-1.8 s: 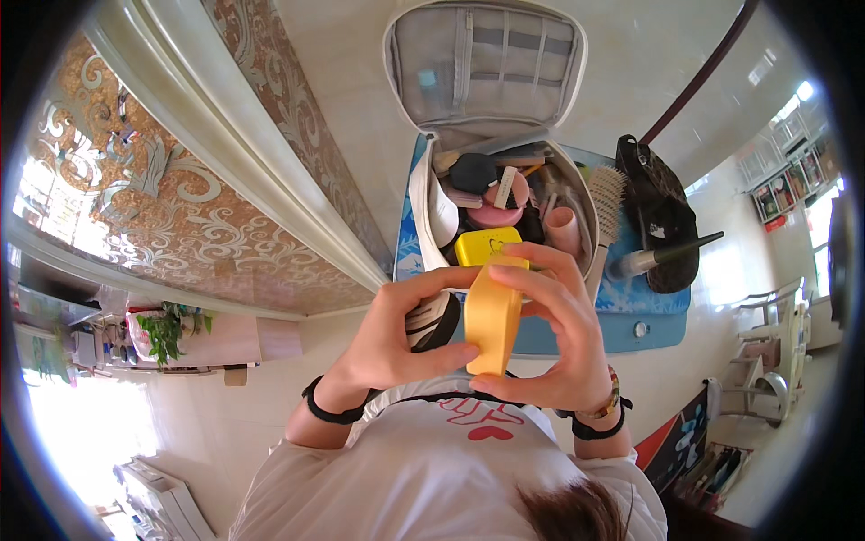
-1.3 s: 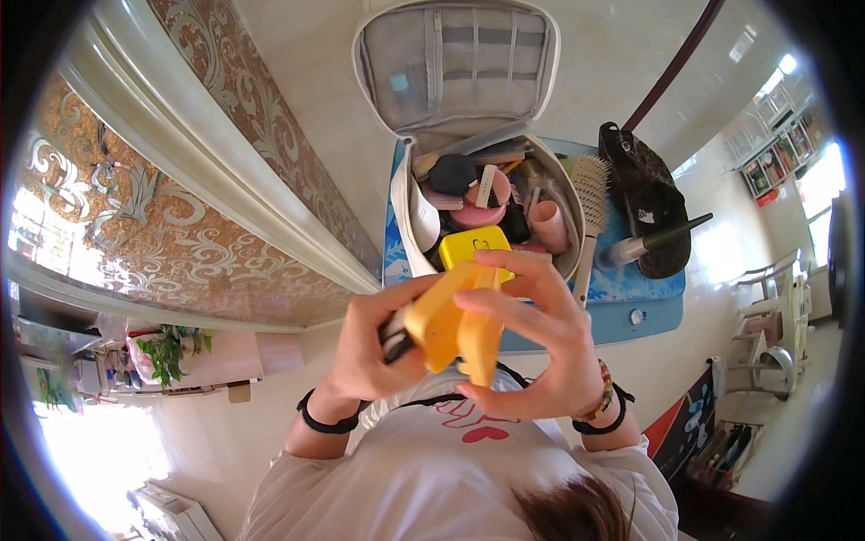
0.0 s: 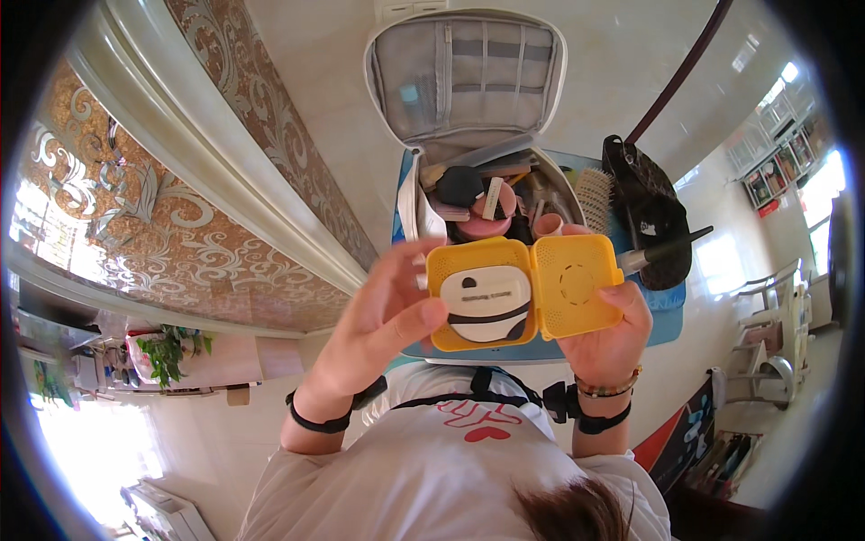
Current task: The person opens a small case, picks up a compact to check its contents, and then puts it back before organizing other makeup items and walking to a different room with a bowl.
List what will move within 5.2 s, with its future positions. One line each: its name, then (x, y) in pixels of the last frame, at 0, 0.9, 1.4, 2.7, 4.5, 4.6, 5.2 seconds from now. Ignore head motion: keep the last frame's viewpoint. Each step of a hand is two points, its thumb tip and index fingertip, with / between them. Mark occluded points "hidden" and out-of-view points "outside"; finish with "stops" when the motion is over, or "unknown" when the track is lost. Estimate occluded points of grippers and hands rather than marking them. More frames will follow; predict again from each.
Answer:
pale yellow square case: (520, 291) (412, 298) (397, 301) (388, 283) (374, 286) (394, 248) (476, 192)
pale pink cylindrical container: (547, 226) (547, 226) (568, 215) (602, 230) hidden hidden hidden
foundation bottle with black cap: hidden hidden (522, 230) (522, 230) (539, 223) (563, 215) (541, 217)
beige-gold cosmetic bottle: hidden (534, 267) (534, 267) (534, 267) (534, 267) (534, 267) (595, 264)
left hand: (452, 307)/(436, 238) (384, 295)/(395, 271) (364, 283)/(378, 267) (387, 290)/(377, 267) (345, 288)/(354, 266) (374, 256)/(378, 231) (487, 209)/(455, 178)
right hand: (613, 284)/(569, 229) (551, 242)/(567, 182) (581, 219)/(590, 211) (613, 226)/(612, 212) (533, 233)/(550, 212) (555, 219)/(572, 211) (543, 260)/(554, 243)

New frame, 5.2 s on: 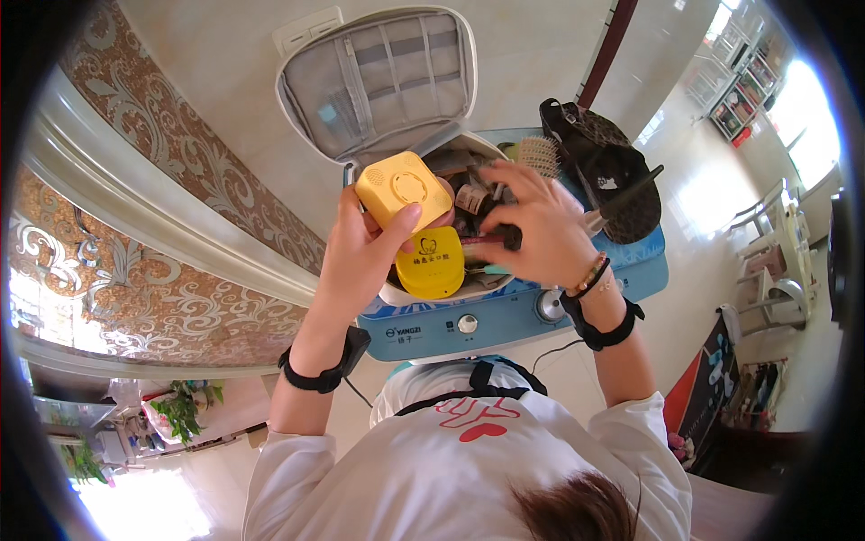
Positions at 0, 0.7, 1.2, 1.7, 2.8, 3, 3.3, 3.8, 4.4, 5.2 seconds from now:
pale yellow square case: (403, 192) (401, 196) (397, 187) (405, 174) (324, 200) (318, 203) (329, 204) (336, 203) (344, 201) (331, 198)
bright yellow case with logo: (430, 262) (430, 262) (427, 258) (364, 200) (292, 213) (288, 218) (295, 219) (302, 217) (310, 215) (300, 209)
beige-gold cosmetic bottle: (539, 233) (639, 198) (491, 213) (466, 227) stops
eyelash curler with teal handles: (497, 269) (497, 269) (497, 269) (497, 269) (506, 213) (468, 253) (468, 272) (475, 276) stops
round pink compact: (432, 219) (432, 219) (432, 219) (432, 219) (432, 219) (432, 219) (432, 219) (425, 214) (682, 247) (598, 256)
left hand: (414, 206)/(383, 183) (389, 210)/(348, 183) (434, 290)/(423, 230) (400, 223)/(343, 176) (347, 226)/(279, 177) (343, 231)/(275, 186) (351, 232)/(282, 186) unknown
right hand: (493, 241)/(500, 222) (581, 200)/(592, 171) (506, 217)/(514, 200) (489, 257)/(498, 236) (515, 228)/(517, 198) (493, 258)/(486, 229) (477, 277)/(466, 239) (450, 231)/(435, 207) (692, 269)/(693, 244) (596, 282)/(601, 262)

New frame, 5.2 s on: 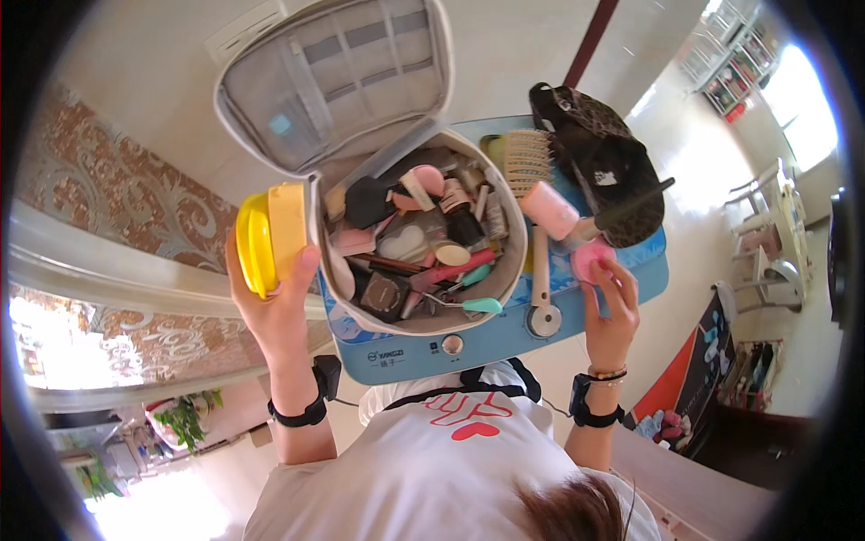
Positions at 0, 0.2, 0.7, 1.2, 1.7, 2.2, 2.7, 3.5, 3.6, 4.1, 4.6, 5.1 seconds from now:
pale yellow square case: (288, 227) (269, 233) (279, 228) (303, 253) (300, 258) (297, 264) (313, 258) (308, 268) (309, 270) (299, 270) (283, 255) (291, 252)
bright yellow case with logo: (255, 245) (244, 251) (253, 245) (283, 264) (279, 269) (276, 275) (294, 264) (291, 272) (292, 273) (282, 279) (252, 274) (256, 268)
beige-gold cosmetic bottle: (449, 252) (449, 252) (449, 252) (449, 252) (449, 252) (449, 252) (449, 252) (449, 252) (449, 252) (443, 225) (654, 278) (634, 251)
small silvery cosmetic bottle: (493, 216) (493, 216) (493, 216) (543, 220) (644, 231) hidden hidden hidden hidden hidden hidden hidden
left hand: (308, 246)/(256, 214) (293, 247)/(237, 222) (292, 249)/(242, 219) (310, 286)/(256, 243) unknown
right hand: (590, 289)/(596, 269) (595, 285)/(600, 264) (521, 279)/(516, 257) (504, 221)/(485, 188) (576, 247)/(663, 206) (490, 222)/(468, 199) (477, 188)/(467, 167) (490, 176)/(480, 162) (485, 171)/(472, 147) (460, 238)/(462, 218) (656, 289)/(675, 268) (624, 259)/(640, 244)

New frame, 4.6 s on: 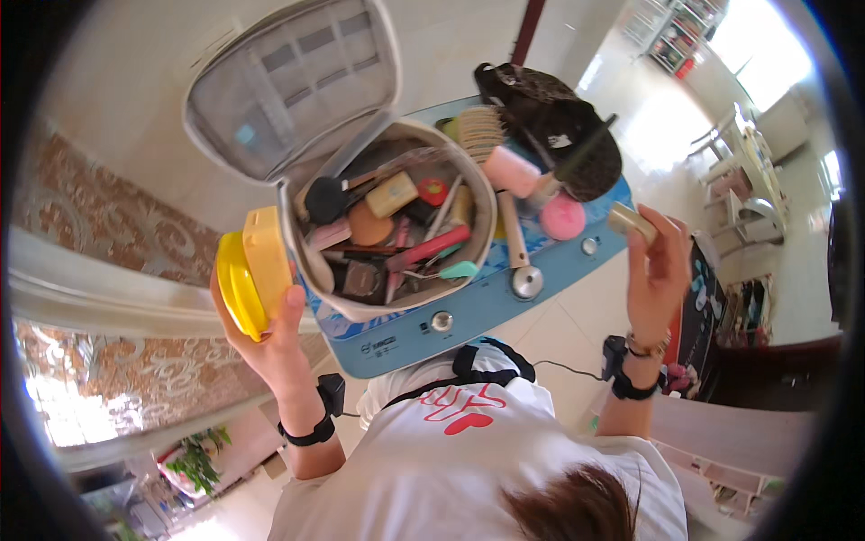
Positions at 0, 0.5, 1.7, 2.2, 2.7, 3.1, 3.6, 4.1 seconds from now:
pale yellow square case: (268, 257) (276, 252) (416, 182) (316, 152) (354, 181) stops
bright yellow case with logo: (239, 285) (257, 274) (375, 191) (272, 174) (381, 130) stops
beige-gold cosmetic bottle: (630, 223) (606, 209) (595, 205) stops
pink rectangular blush palette: (328, 234) (328, 234) (328, 234) (328, 234) (328, 234) (337, 228) (516, 320) (563, 271)
left hand: (294, 283)/(231, 254) (309, 272)/(241, 245) (400, 218)/(355, 149) (311, 169)/(278, 148) (354, 241)/(304, 188) (327, 241)/(327, 230) (477, 336)/(471, 316) (416, 292)/(414, 283)
right hand: (634, 233)/(648, 209) (598, 217)/(611, 201) (604, 227)/(611, 200) (605, 245)/(609, 223) (597, 251)/(599, 228) (602, 252)/(603, 232) (569, 312)/(571, 275) (586, 295)/(594, 284)

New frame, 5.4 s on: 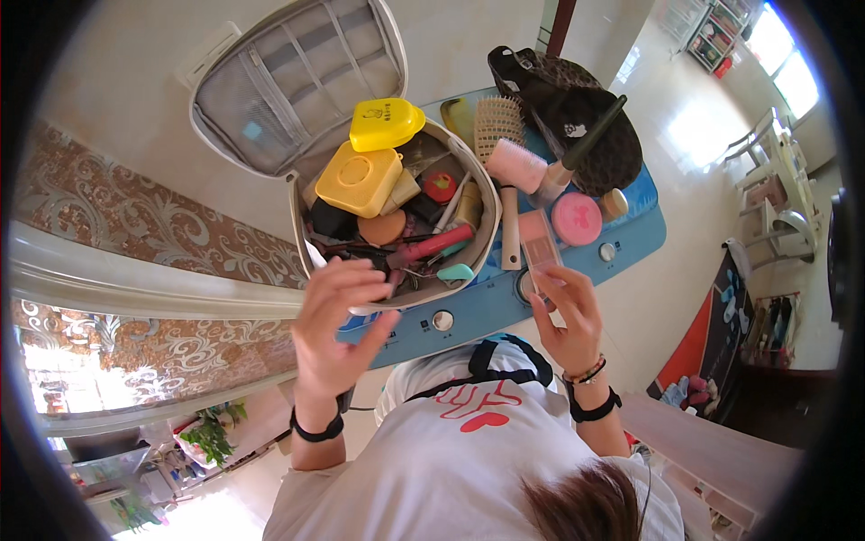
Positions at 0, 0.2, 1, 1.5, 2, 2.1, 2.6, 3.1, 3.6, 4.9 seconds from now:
left hand: (392, 316)/(387, 293) (285, 226)/(259, 196) (276, 213)/(262, 189) (296, 331)/(270, 310) (321, 462)/(303, 460) (318, 483)/(304, 484) outside outside outside outside
right hand: (540, 294)/(542, 279) (564, 289)/(563, 278) (601, 267)/(597, 255) (563, 297)/(552, 289) (518, 348)/(502, 345) (493, 361)/(487, 361) (376, 494)/(406, 489) (315, 539)/(332, 536) (230, 539)/(236, 535) (200, 535)/(199, 530)

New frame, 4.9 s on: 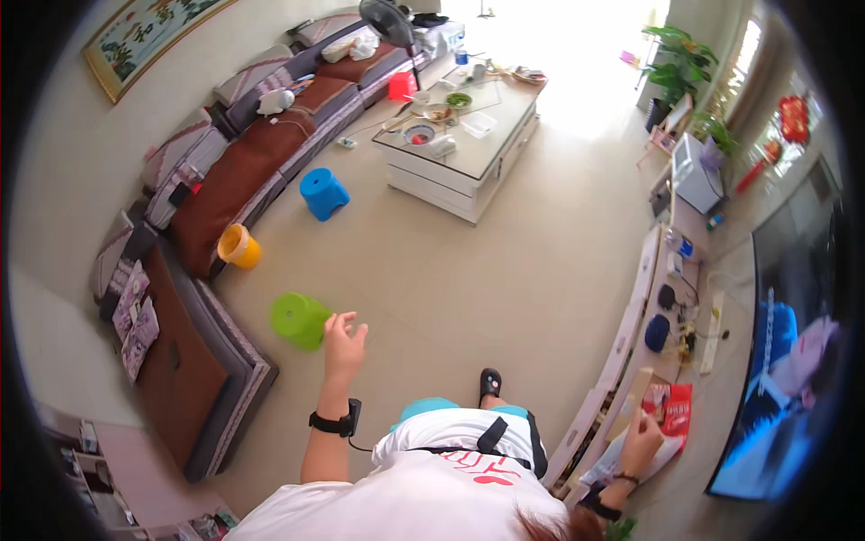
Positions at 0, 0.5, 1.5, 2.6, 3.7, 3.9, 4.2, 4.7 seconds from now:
tissue pack: (442, 146) (442, 146) (432, 130) (440, 152) stops
pair of wooden chopsticks: hidden hidden (387, 93) (396, 117) (417, 129) (417, 125) (415, 129) (410, 133)
pair of wooden chopsticks: hidden hidden (413, 116) (413, 116) (413, 127) (413, 136) (403, 136) (403, 142)
metal spoon: hidden hidden (411, 100) (411, 100) (426, 124) (426, 120) (424, 124) (421, 127)
left hand: (364, 326)/(353, 314) (313, 291)/(292, 289) (338, 105)/(337, 105) (400, 106)/(397, 109) (406, 128)/(409, 127) (399, 132)/(400, 131) (391, 130)/(393, 129) (387, 137)/(391, 136)
right hand: (640, 409)/(639, 425) (526, 188)/(535, 195) (431, 101)/(432, 101) (398, 124)/(400, 125) (422, 134)/(417, 134) (423, 130)/(418, 129) (419, 131)/(415, 133) (415, 137)/(412, 138)

